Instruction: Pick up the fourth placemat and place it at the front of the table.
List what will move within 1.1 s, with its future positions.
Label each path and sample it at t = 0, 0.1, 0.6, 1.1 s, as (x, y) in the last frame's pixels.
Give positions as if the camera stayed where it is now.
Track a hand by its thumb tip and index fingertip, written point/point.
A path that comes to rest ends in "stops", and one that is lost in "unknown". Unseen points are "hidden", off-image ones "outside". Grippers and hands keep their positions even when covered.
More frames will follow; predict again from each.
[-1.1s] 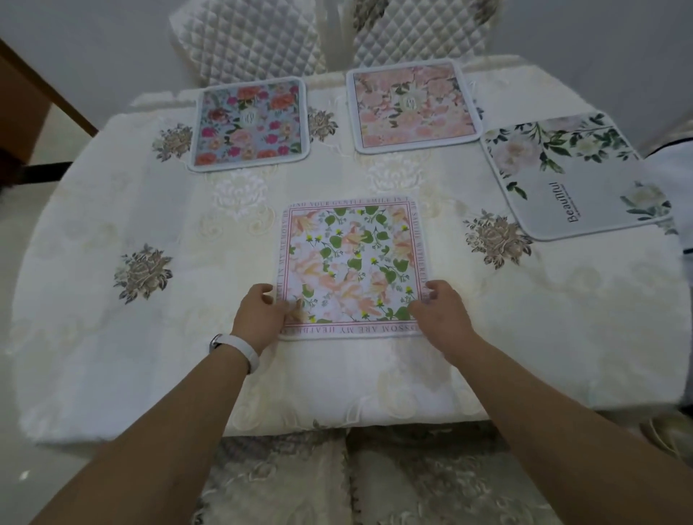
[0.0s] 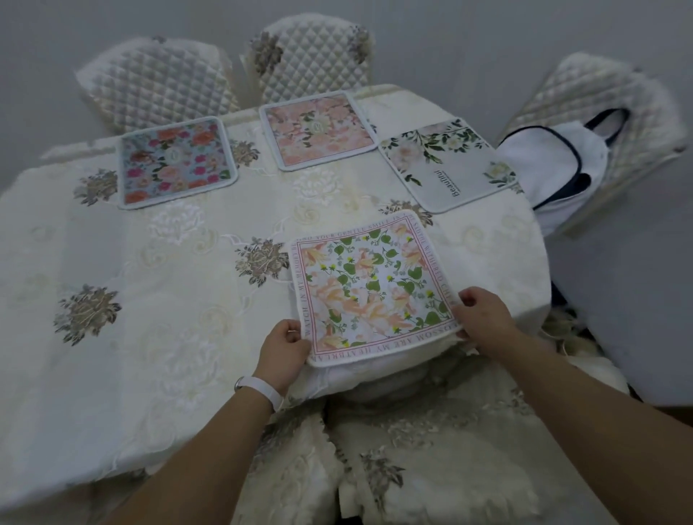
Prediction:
peach floral placemat with green leaves and red lettered border: (374, 288) (383, 288) (405, 283) (400, 287)
left hand: (306, 343)/(307, 334) (317, 345)/(318, 335) (347, 341)/(348, 333) (343, 351)/(339, 338)
right hand: (452, 303)/(453, 307) (463, 302)/(464, 307) (478, 301)/(479, 304) (470, 307)/(477, 310)

